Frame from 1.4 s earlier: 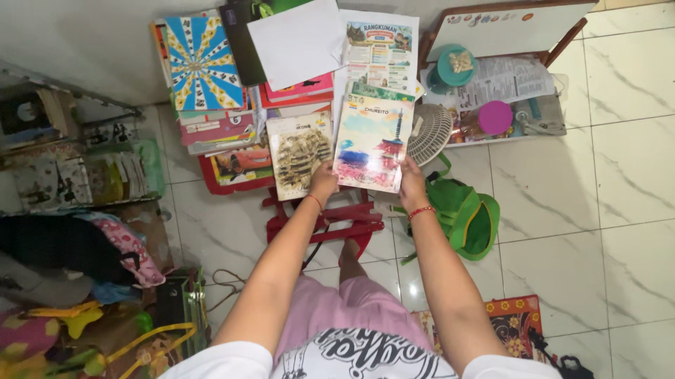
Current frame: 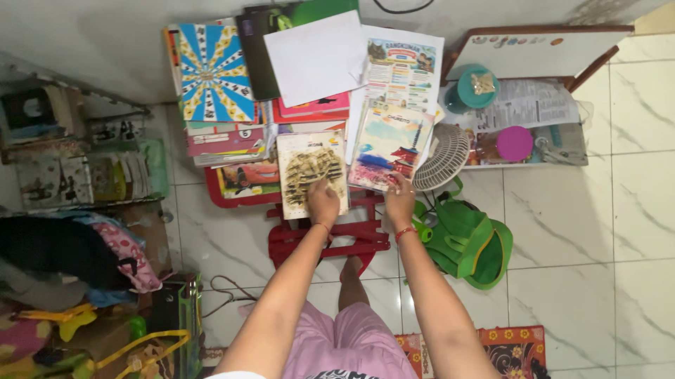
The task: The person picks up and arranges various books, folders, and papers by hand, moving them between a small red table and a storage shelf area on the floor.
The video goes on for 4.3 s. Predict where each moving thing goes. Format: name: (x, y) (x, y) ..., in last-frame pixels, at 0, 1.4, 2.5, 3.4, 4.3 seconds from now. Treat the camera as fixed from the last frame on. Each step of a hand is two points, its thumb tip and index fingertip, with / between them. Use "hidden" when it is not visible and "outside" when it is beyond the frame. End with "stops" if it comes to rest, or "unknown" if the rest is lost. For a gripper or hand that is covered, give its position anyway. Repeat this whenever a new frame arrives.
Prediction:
cream notebooks with sepia building cover: (312, 173) (313, 174) (340, 174) (387, 152) (392, 156)
left hand: (328, 189)/(327, 181) (294, 215)/(292, 202) (311, 213)/(309, 199) (349, 179)/(345, 170) (369, 153)/(359, 148)
right hand: (392, 186)/(397, 176) (350, 207)/(350, 203) (367, 205)/(370, 196) (405, 185)/(407, 179) (407, 186)/(407, 186)

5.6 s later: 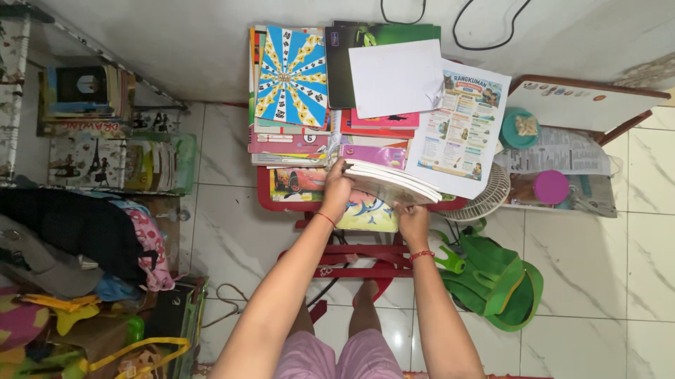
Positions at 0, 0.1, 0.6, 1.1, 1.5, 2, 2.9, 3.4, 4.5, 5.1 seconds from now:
cream notebooks with sepia building cover: (388, 185) (386, 184) (386, 181) (376, 181) (377, 181) (378, 185) (329, 177) (302, 173) (226, 197) (177, 191)
left hand: (351, 182)/(348, 156) (347, 184)/(346, 157) (355, 174)/(352, 155) (345, 159)/(345, 162) (362, 184)/(344, 158) (341, 182)/(337, 164) (290, 193)/(289, 173) (265, 194)/(263, 172) (203, 218)/(204, 208) (156, 206)/(162, 199)
right hand: (395, 204)/(398, 202) (394, 201)/(398, 199) (393, 194)/(397, 185) (385, 193)/(391, 183) (386, 195)/(392, 184) (387, 198)/(390, 194) (346, 203)/(355, 189) (322, 210)/(333, 185) (275, 221)/(273, 193) (221, 214)/(220, 196)

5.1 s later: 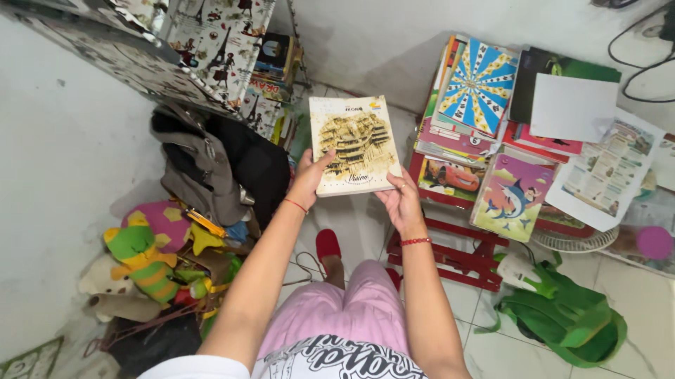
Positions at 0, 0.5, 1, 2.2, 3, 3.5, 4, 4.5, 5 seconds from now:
cream notebooks with sepia building cover: (354, 145) (343, 132) (363, 103) (339, 98) (340, 122) (327, 116) (321, 124) (308, 128) (303, 128)
left hand: (332, 152)/(329, 148) (325, 145)/(323, 143) (343, 124)/(337, 124) (338, 123)/(335, 125) (344, 136)/(340, 137) (331, 123)/(326, 127) (326, 130)/(322, 134) (312, 136)/(307, 140) (314, 142)/(313, 142)
right hand: (392, 176)/(388, 161) (383, 166)/(380, 152) (403, 137)/(397, 127) (364, 126)/(370, 118) (368, 131)/(365, 123) (353, 112)/(349, 109) (342, 116)/(336, 114) (328, 124)/(322, 123) (318, 126)/(312, 127)

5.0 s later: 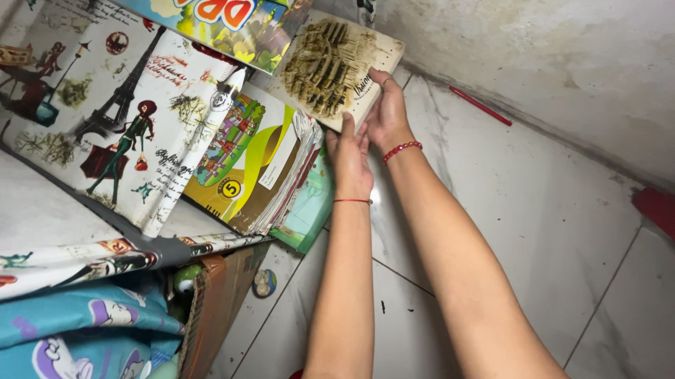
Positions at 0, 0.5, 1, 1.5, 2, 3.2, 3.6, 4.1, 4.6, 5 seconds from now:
cream notebooks with sepia building cover: (330, 68) (326, 77) (305, 77) (293, 76) (294, 74) (300, 46) stops
left hand: (347, 115)/(342, 110) (344, 127)/(341, 123) (338, 136)/(332, 131) (337, 135)/(317, 127) (327, 131)/(320, 124) (337, 127)/(327, 119) (354, 123)/(351, 109) (386, 142)/(386, 128) (382, 154)/(381, 141) (415, 151)/(394, 131)
right hand: (374, 70)/(355, 66) (359, 100)/(362, 80) (333, 92)/(341, 75) (318, 96)/(334, 77) (321, 97)/(337, 82) (385, 88)/(375, 82) (401, 89)/(390, 81) (402, 136)/(397, 129) (408, 163)/(399, 154) (450, 186)/(435, 172)

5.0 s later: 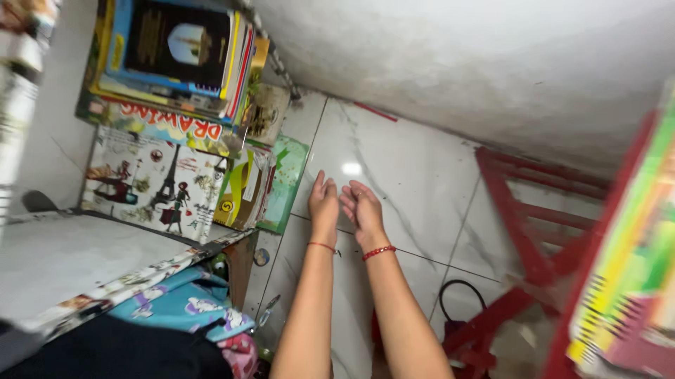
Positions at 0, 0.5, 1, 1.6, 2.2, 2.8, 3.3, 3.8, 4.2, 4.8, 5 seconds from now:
left hand: (331, 181)/(323, 171) (370, 184)/(355, 164) (411, 212)/(401, 182) (558, 333)/(536, 294) outside (577, 376)/(561, 343) (603, 356)/(576, 323) outside/(616, 351) outside outside outside
right hand: (356, 190)/(351, 184) (394, 191)/(389, 177) (514, 237)/(524, 211) (639, 365)/(618, 327) outside outside outside outside outside outside outside

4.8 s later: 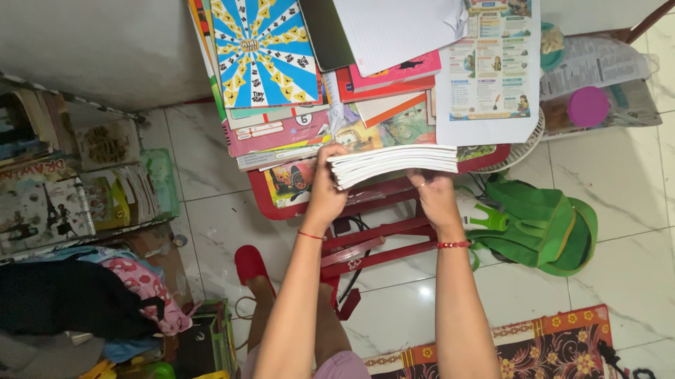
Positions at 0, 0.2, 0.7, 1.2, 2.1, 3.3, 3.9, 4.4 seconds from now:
notebook stack with pink marlin cover: (391, 168) (385, 169) (384, 169) (380, 170) (372, 177) (339, 153) (233, 169) (156, 194)
left hand: (356, 174)/(345, 154) (355, 184)/(335, 151) (350, 175)/(336, 157) (343, 171)/(332, 158) (339, 177)/(331, 164) (317, 191)/(308, 165) (247, 196)/(247, 178) (190, 216)/(197, 198)
right hand: (409, 176)/(410, 161) (398, 178)/(417, 142) (396, 169)/(406, 143) (395, 167)/(401, 145) (383, 175)/(391, 153) (370, 192)/(374, 161) (314, 197)/(316, 173) (258, 206)/(265, 185)

